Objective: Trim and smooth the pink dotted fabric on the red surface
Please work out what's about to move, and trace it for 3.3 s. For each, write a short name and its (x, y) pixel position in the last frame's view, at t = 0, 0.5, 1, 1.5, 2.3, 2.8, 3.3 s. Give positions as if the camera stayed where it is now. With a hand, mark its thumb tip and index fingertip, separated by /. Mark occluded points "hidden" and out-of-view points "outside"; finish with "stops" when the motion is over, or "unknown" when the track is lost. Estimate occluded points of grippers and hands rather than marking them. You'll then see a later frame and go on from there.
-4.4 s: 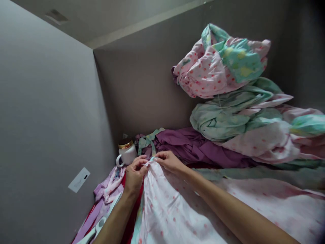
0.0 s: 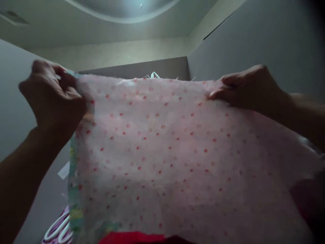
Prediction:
pink dotted fabric: (178, 156) (172, 176) (169, 185) (164, 185) (172, 174) (178, 172) (183, 183)
mint green floral fabric sheet: (75, 190) (98, 203) (106, 208) (109, 193) (112, 174) stops

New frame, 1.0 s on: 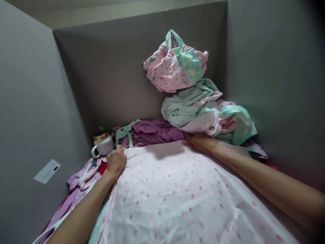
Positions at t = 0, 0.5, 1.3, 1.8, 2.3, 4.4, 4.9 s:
pink dotted fabric: (183, 197) (176, 194) (198, 198) (200, 184) (204, 194) (188, 194) (182, 184)
mint green floral fabric sheet: (101, 222) (105, 201) (110, 175) stops
left hand: (122, 149)/(122, 149) (120, 152)/(120, 151) outside (236, 158)/(247, 158) (224, 134)/(222, 134) (149, 185)/(149, 176) (184, 151)/(185, 145)
right hand: (184, 142)/(189, 142) (183, 141)/(186, 141) outside (299, 228)/(303, 235) (324, 206)/(323, 213) (222, 142)/(220, 144) unknown

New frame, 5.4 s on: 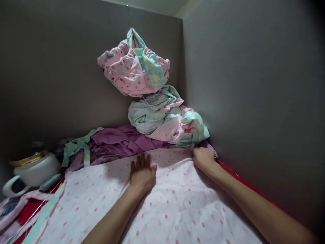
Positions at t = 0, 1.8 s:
pink dotted fabric: (152, 200) outside
right hand: (192, 153)/(192, 153) outside

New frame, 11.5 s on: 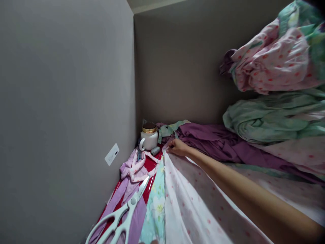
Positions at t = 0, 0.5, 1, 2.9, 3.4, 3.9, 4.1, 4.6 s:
pink dotted fabric: (213, 203) (211, 202) (254, 219) outside outside outside outside outside
mint green floral fabric sheet: (156, 203) (156, 203) (165, 192) (154, 234) (161, 210) (155, 215) (154, 213) (149, 211)
right hand: (167, 153)/(167, 152) (166, 155)/(164, 151) (181, 139)/(181, 142) (204, 131)/(211, 140) (198, 132)/(200, 138) (191, 139)/(193, 144) (189, 139)/(191, 144) (181, 134)/(181, 138)

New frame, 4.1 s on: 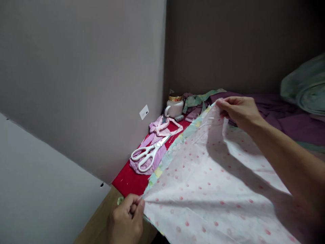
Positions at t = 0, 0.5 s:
pink dotted fabric: (226, 183) (222, 177)
left hand: (143, 200)/(142, 212) (141, 201)/(140, 205)
right hand: (216, 103)/(217, 108) (207, 98)/(207, 102)

